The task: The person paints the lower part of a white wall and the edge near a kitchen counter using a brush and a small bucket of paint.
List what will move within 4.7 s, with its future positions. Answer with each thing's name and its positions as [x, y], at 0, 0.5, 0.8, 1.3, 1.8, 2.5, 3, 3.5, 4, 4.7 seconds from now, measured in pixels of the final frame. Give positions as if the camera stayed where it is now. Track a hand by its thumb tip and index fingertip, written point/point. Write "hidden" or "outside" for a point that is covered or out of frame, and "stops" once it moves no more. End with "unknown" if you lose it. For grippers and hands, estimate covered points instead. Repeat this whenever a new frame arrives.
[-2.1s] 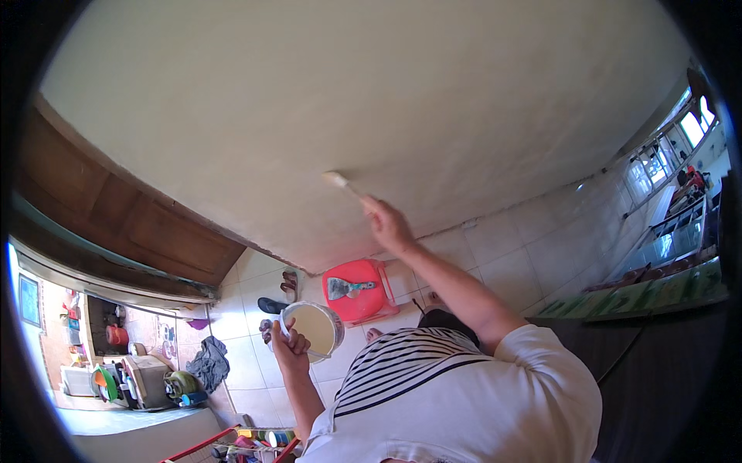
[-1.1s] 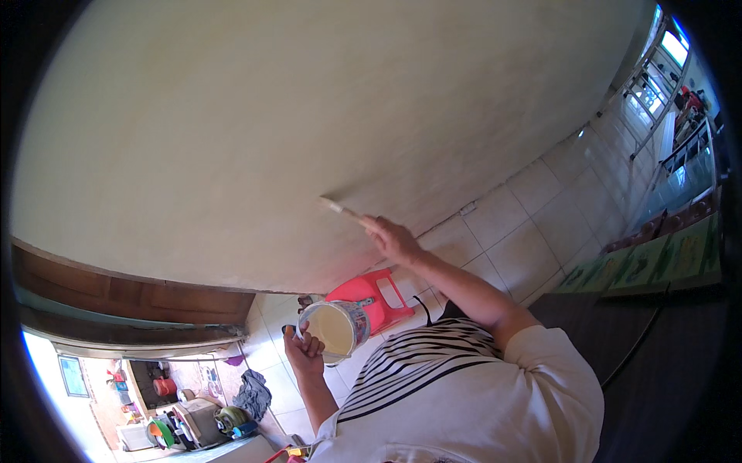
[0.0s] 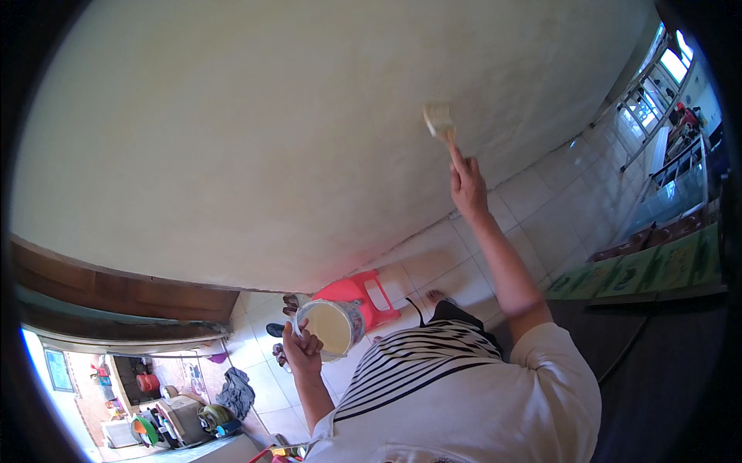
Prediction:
paintbrush with red-tipped wooden handle: [445, 132] [454, 105] [462, 75] [436, 226] [414, 239] [390, 252] [354, 271] hidden hidden hidden
small white paint bucket: [328, 329] [328, 327] [333, 323] [335, 315] [341, 311] [351, 292] [344, 299] [329, 320] [322, 342] [316, 365]
left hand: [286, 324]/[306, 322] [288, 320]/[309, 318] [290, 314]/[312, 314] [293, 305]/[314, 306] [297, 295]/[319, 296] [307, 264]/[342, 270] [298, 258]/[340, 264] [283, 279]/[319, 283] [275, 304]/[305, 304] [271, 348]/[296, 336]
right hand: [454, 169]/[456, 144] [480, 128]/[469, 104] [475, 123]/[478, 93] [446, 236]/[449, 231] [433, 236]/[428, 238] [409, 243]/[407, 242] [349, 263]/[353, 258] [329, 286]/[322, 286] [316, 316]/[309, 307] [312, 333]/[311, 333]

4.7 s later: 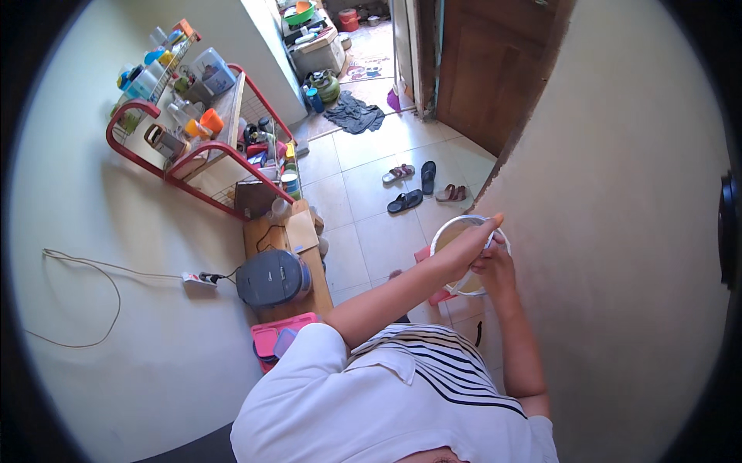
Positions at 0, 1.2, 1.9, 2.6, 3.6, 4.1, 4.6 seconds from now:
paintbrush with red-tipped wooden handle: hidden [321, 165] [301, 123] [308, 78] [276, 44] [268, 45] [266, 48]
small white paint bucket: [468, 257] [279, 175] [272, 121] [277, 81] [262, 80] [268, 72] [265, 73]
left hand: [498, 215]/[501, 242] [286, 148]/[299, 155] [269, 107]/[281, 110] [268, 70]/[280, 73] [260, 75]/[266, 76] [261, 75]/[268, 72] [261, 71]/[267, 70]
right hand: [486, 249]/[485, 248] [314, 167]/[319, 169] [305, 111]/[307, 120] [323, 65]/[320, 71] [282, 38]/[282, 41] [274, 42]/[272, 41] [272, 44]/[269, 43]

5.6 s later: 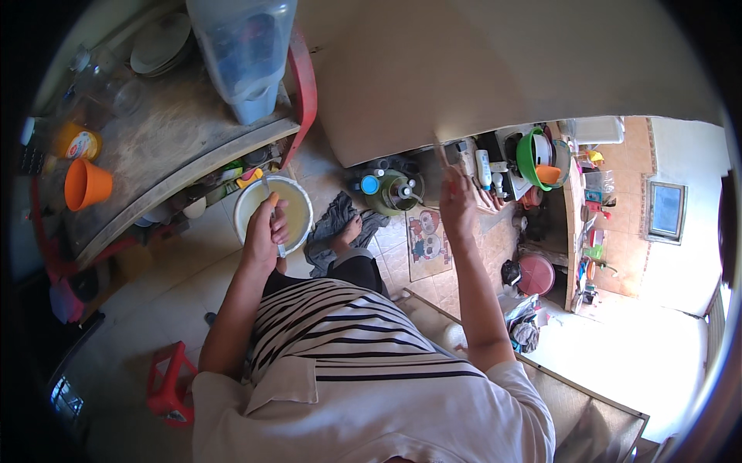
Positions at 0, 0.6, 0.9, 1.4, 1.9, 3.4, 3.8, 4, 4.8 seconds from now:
paintbrush with red-tipped wooden handle: [445, 159] [539, 142] [482, 149] [615, 126] [604, 117] hidden [571, 121] [487, 141] [396, 164]
small white paint bucket: [274, 215] [270, 218] [277, 217] [272, 221] [280, 217] [291, 216] [289, 224] [285, 226] [276, 228]
left hand: [270, 196]/[284, 205] [270, 197]/[286, 207] [280, 196]/[292, 207] [280, 196]/[291, 208] [286, 195]/[295, 207] [301, 194]/[308, 209] [299, 201]/[305, 215] [297, 204]/[303, 217] [276, 211]/[289, 221]
right hand: [449, 178]/[454, 167] [538, 176]/[547, 164] [494, 164]/[497, 152] [626, 168]/[629, 155] [631, 145]/[628, 136] unknown

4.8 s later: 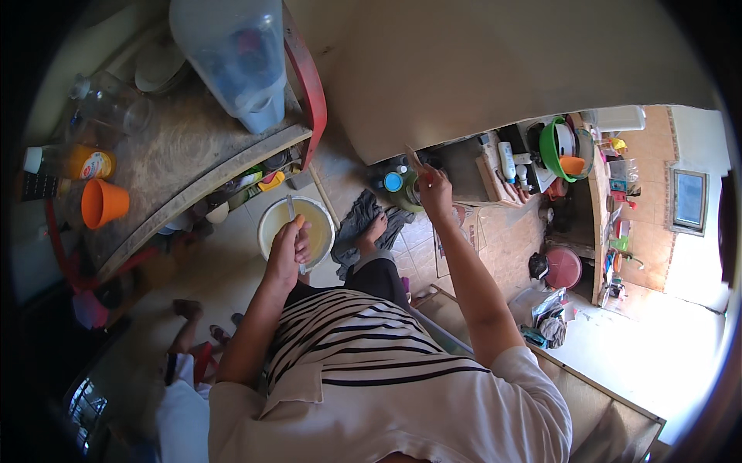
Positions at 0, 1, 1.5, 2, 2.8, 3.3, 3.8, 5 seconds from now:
paintbrush with red-tipped wooden handle: [416, 162] [402, 158] [445, 151] [478, 197] [472, 225] [474, 226] [477, 253] [520, 265]
small white paint bucket: [296, 234] [314, 225] [323, 218] [339, 206] [356, 214] [373, 217] [372, 222] [387, 228]
left hand: [295, 218]/[309, 227] [302, 223]/[317, 228] [319, 210]/[332, 217] [345, 194]/[349, 205] [348, 194]/[348, 204] [355, 202]/[355, 212] [360, 209]/[362, 218] [366, 223]/[370, 231]
right hand: [423, 174]/[426, 165] [398, 168]/[401, 161] [441, 174]/[447, 159] [484, 221]/[487, 212] [487, 236]/[478, 234] [487, 234]/[478, 234] [478, 262]/[473, 267] [517, 280]/[514, 290]

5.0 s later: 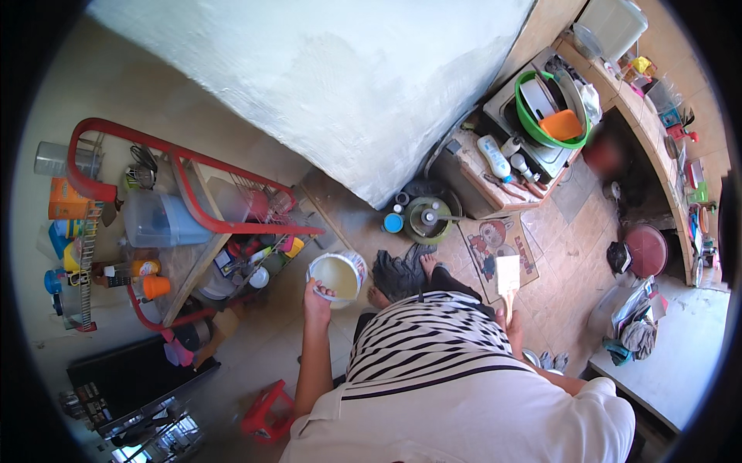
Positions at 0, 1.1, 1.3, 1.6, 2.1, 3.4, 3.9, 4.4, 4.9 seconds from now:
paintbrush with red-tipped wooden handle: [508, 289] [487, 219] [449, 220] [419, 238] [375, 239] [385, 252] [385, 265] [391, 255] [407, 230]
small white paint bucket: [336, 278] [354, 273] [362, 268] [378, 258] [387, 253] [372, 263] [364, 274] [365, 267] [363, 250]
left hand: [311, 278]/[320, 283] [322, 272]/[334, 275] [326, 264]/[339, 269] [333, 252]/[351, 256] [336, 237]/[371, 240] [319, 256]/[353, 256] [327, 262]/[355, 266] [323, 261]/[348, 264] [325, 246]/[346, 249]
right hand: [498, 311]/[505, 323] [495, 237]/[497, 240] [468, 237]/[470, 233] [440, 245]/[439, 240] [380, 239]/[385, 238] [409, 235]/[407, 245] [415, 256]/[407, 261] [423, 251]/[415, 252] [434, 230]/[425, 229]

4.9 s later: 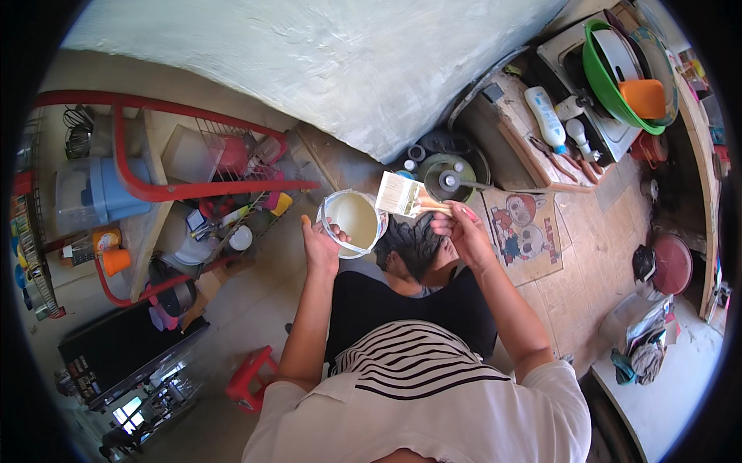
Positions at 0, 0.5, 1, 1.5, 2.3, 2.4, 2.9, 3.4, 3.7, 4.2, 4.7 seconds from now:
paintbrush with red-tipped wooden handle: [417, 203] [416, 168] [403, 156] [398, 163] [375, 157] [376, 156] [396, 173] [372, 156] [386, 173] [385, 167] [385, 162]
small white paint bucket: [352, 223] [347, 199] [348, 189] stops
left hand: [300, 217]/[330, 221] [316, 191]/[328, 195] [323, 181]/[330, 184] [329, 182]/[335, 182] [333, 187]/[334, 184] [332, 189]/[332, 186] [327, 195]/[329, 194] stops
right hand: [457, 207]/[444, 204] [452, 183]/[445, 175] [422, 182]/[426, 168] [415, 184]/[416, 175] [385, 165]/[387, 158] [393, 170]/[395, 159] [404, 185]/[403, 179] [383, 167]/[384, 162] [389, 175]/[389, 171] [338, 181]/[351, 156] [395, 177]/[392, 171]

